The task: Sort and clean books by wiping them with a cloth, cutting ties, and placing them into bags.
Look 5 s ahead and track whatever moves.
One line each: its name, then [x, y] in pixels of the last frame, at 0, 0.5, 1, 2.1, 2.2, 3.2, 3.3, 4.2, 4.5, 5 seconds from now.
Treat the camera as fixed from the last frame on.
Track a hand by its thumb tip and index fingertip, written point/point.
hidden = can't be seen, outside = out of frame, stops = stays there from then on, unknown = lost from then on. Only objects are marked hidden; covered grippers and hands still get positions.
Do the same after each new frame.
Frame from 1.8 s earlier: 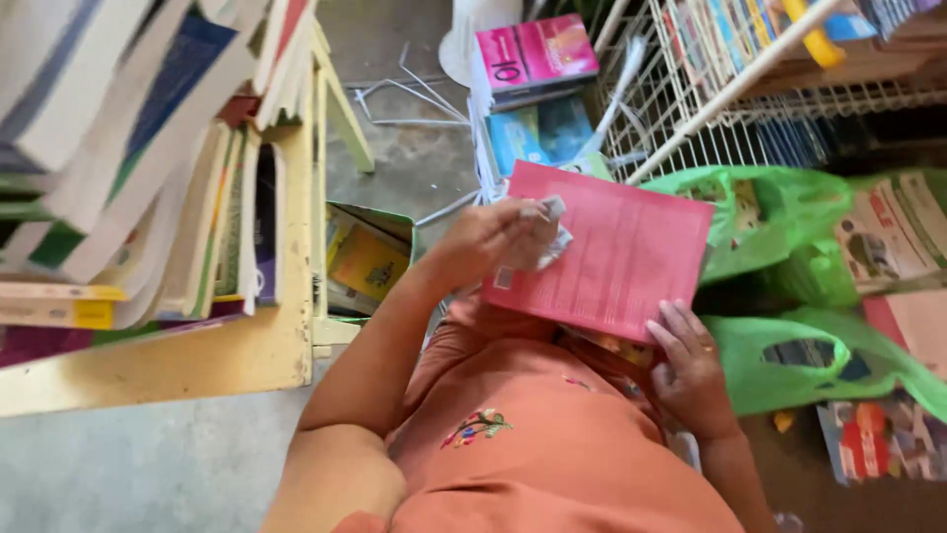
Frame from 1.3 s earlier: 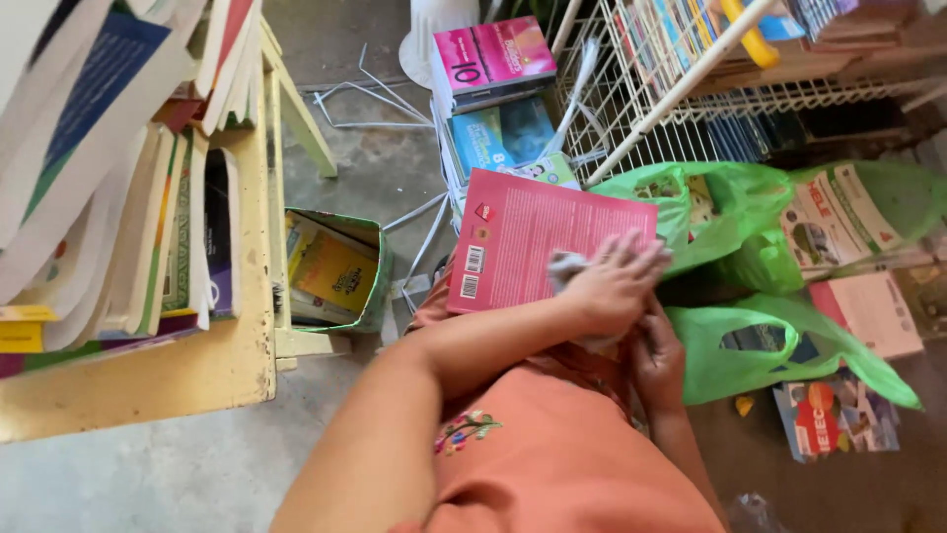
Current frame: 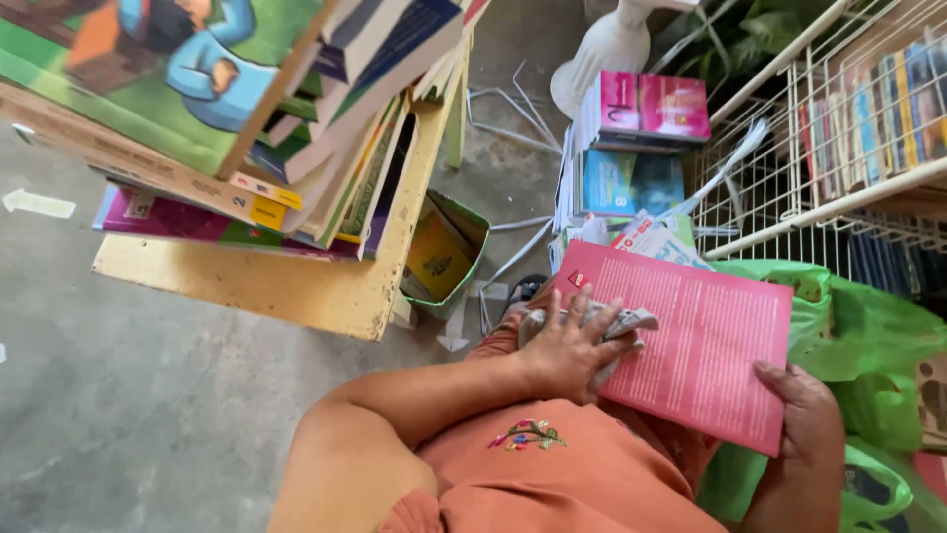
pink book: [673, 343] [731, 255] outside hidden hidden hidden hidden hidden hidden hidden
grey wiping cloth: [599, 326] [608, 287] outside [675, 38] [613, 121] [579, 197] [581, 195] [603, 190] [598, 174] [665, 172]
Science for Active Learning 2 book: hidden [695, 361] [677, 327] [697, 304] [689, 302] [676, 293] [674, 294] [670, 282] [683, 280] [641, 269]
blue Mathematics 8 book: [632, 184] [632, 184] [632, 184] [632, 184] [632, 184] [626, 181] [623, 182] [638, 167] [636, 160] [830, 119]
left hand: [602, 393]/[633, 334] [637, 280]/[639, 270] outside [641, 98]/[653, 20] [594, 148]/[601, 103] [580, 201]/[574, 193] [584, 207]/[571, 203] [606, 187]/[603, 186] [599, 179]/[586, 170] [678, 155]/[664, 138]
right hand: [767, 369]/[756, 360] [769, 359]/[769, 327] [712, 350]/[707, 339] [719, 336]/[713, 328] [724, 333]/[720, 323] [701, 335]/[706, 325] [699, 338]/[705, 326] [694, 328]/[698, 317] [699, 323]/[701, 311] [757, 314]/[755, 299]

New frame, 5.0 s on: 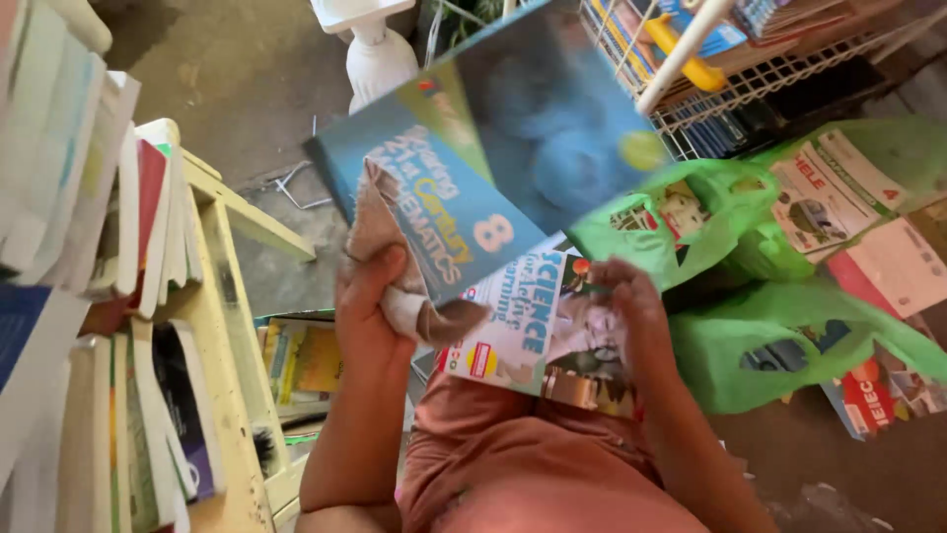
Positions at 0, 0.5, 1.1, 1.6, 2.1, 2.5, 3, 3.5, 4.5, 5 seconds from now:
grey wiping cloth: [402, 266] [532, 371] [493, 372] [518, 371] [485, 340] [483, 342] [475, 337] [492, 348] hidden hidden
blue Mathematics 8 book: [488, 163] [583, 324] [572, 346] [596, 347] [706, 424] [743, 490] [912, 397] [884, 396] stops
green and red Mathematics 9 book: hidden [485, 314] [497, 297] [500, 289] [515, 333] [516, 332] [541, 332] [568, 336] [821, 416] [808, 353]
green plastic bag: [777, 348] [777, 348] [777, 348] [777, 348] [777, 348] [777, 348] [777, 348] [777, 348] [774, 337] [800, 335]
left hand: [401, 245]/[378, 233] [550, 409]/[531, 371] [504, 405]/[509, 360] [525, 390]/[535, 355] [507, 356]/[515, 307] [513, 351]/[519, 307] [501, 334]/[511, 299] [515, 350]/[517, 309] [729, 420]/[725, 419] [789, 423]/[784, 411]
right hand: [607, 290]/[600, 270] [684, 319]/[642, 303] [614, 360]/[639, 339] [620, 424]/[646, 409] [782, 493]/[797, 454] [789, 521]/[799, 524] [943, 462]/[935, 459] [654, 394]/[652, 377] [862, 417]/[870, 403] [826, 342]/[831, 342]

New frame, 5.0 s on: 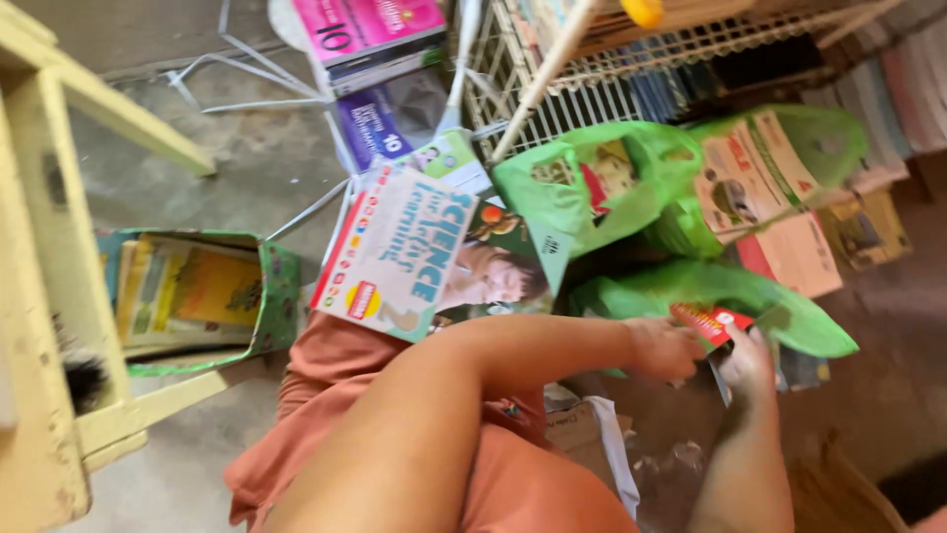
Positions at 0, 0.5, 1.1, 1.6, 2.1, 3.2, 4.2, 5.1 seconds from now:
grey wiping cloth: hidden hidden [516, 249] [458, 271] [498, 330] [462, 404] stops
Science for Active Learning 2 book: [441, 259] [441, 259] [433, 257] [458, 264] [473, 287] [415, 352] stops
green and red Mathematics 9 book: [713, 326] [691, 324] [656, 322] stops
yellow-handled knife: [642, 12] [642, 12] [642, 12] [642, 12] [642, 12] outside [488, 228] [469, 206]
green and white bundle of books: [447, 160] [447, 160] [447, 160] [447, 160] [447, 160] [461, 213] [442, 215] [444, 214]
green plastic bag: [703, 303] [696, 299] [676, 298] stops
left hand: [672, 384]/[671, 372] [678, 377]/[689, 365] [415, 235]/[407, 197] [370, 226]/[373, 183] [390, 243]/[399, 221] [418, 223]/[376, 195] [460, 210]/[445, 210] [450, 203]/[447, 204]
right hand: [728, 316]/[733, 317] [746, 353]/[746, 333] [476, 283]/[478, 243] [380, 306]/[374, 259] [513, 307]/[544, 257] outside [493, 264]/[501, 247] [477, 239]/[475, 207]

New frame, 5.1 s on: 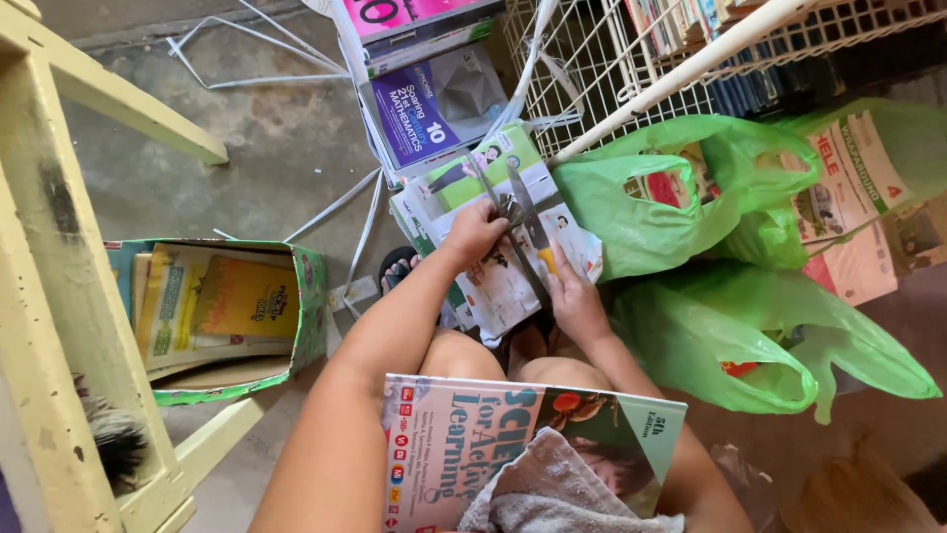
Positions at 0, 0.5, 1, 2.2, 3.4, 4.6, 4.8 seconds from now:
yellow-handled knife: [537, 234] [525, 206] [526, 199] [529, 237] [529, 259] [561, 293] [567, 299]
green and white bundle of books: [500, 234] [498, 224] [502, 224] [501, 232] [498, 242] [508, 250] [508, 253]
dark tie strap: [507, 216] [507, 205] [510, 206] [514, 220] [510, 225] [509, 242] [511, 245]
left hand: [511, 225]/[504, 224] [510, 219]/[503, 221] [508, 214]/[500, 223] [508, 226]/[499, 231] [504, 234]/[498, 237] [504, 256]/[495, 252] [503, 254]/[493, 255]
right hand: [551, 276]/[549, 240] [541, 254]/[536, 216] [537, 246]/[534, 207] [546, 279]/[540, 240] [543, 298]/[539, 258] [602, 343]/[591, 321] [603, 326]/[591, 304]

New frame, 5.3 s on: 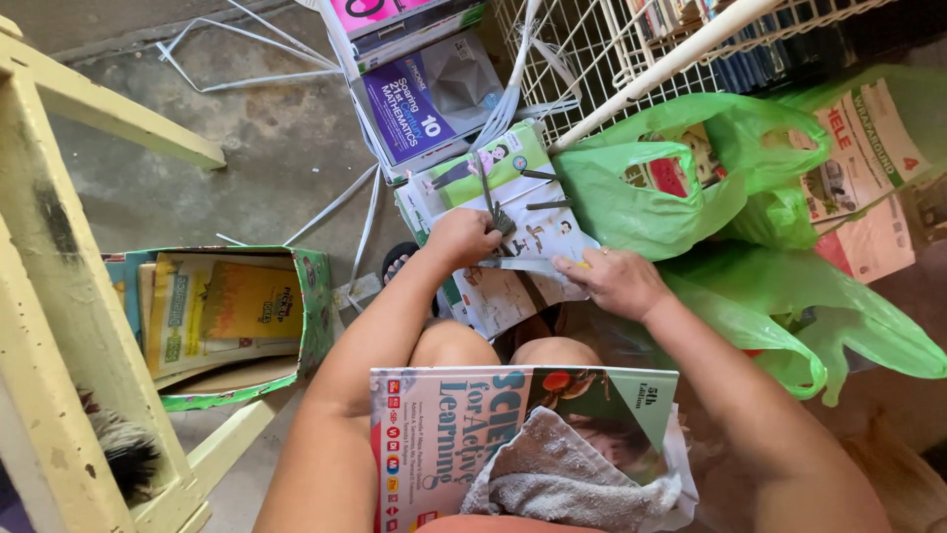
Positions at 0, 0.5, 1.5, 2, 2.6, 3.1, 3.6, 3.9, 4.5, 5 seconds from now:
yellow-handled knife: [545, 266] [535, 266] [558, 241] [573, 269] [568, 260] [555, 249] [578, 253] [575, 263] [541, 212] [539, 197]
left hand: [496, 236]/[484, 241] [499, 234]/[487, 239] [498, 235]/[483, 223] [486, 245]/[491, 220] [483, 230]/[492, 219] [478, 255]/[473, 246] [475, 262]/[469, 249] [469, 255]/[458, 255] [508, 227]/[495, 224] [505, 230]/[504, 221]
right hand: [569, 279]/[557, 265] [571, 281]/[561, 266] [562, 269]/[565, 251] [600, 301]/[593, 278] [597, 293]/[579, 253] [587, 273]/[563, 243] [602, 288]/[590, 252] [598, 300]/[590, 262] [558, 245]/[555, 225] [523, 209]/[536, 205]

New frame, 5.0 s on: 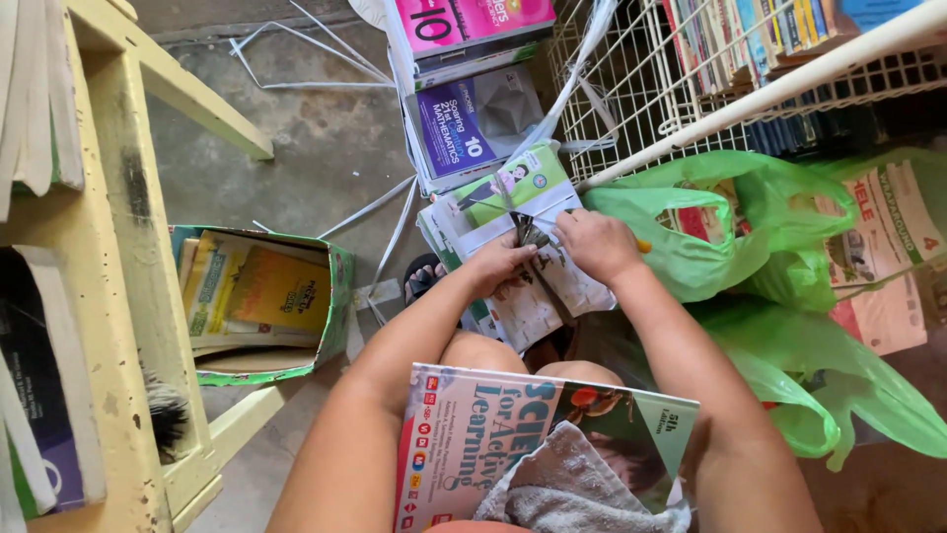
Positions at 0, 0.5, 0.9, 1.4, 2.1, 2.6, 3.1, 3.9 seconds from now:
yellow-handled knife: [570, 227] [517, 218] [495, 218] [516, 229] [503, 220] [507, 228] [876, 193] [914, 97]
green and white bundle of books: [518, 249] [519, 252] [516, 251] [520, 250] [520, 249] [532, 243] [532, 243] [543, 241]
dark tie strap: [524, 237] [521, 242] [520, 251] [520, 255] [511, 263] [525, 285] hidden hidden
left hand: [536, 251]/[535, 243] [536, 255]/[533, 249] [537, 261]/[531, 263] [536, 265]/[529, 265] [524, 260]/[519, 272] [527, 293]/[518, 297] [459, 308]/[448, 295] [476, 205]/[459, 186]
right hand: [558, 232]/[570, 230] [544, 232]/[557, 233] [531, 229]/[534, 228] [545, 240]/[551, 238] [531, 235]/[541, 236] [543, 249]/[541, 247] [835, 257]/[877, 231] [630, 304]/[643, 300]

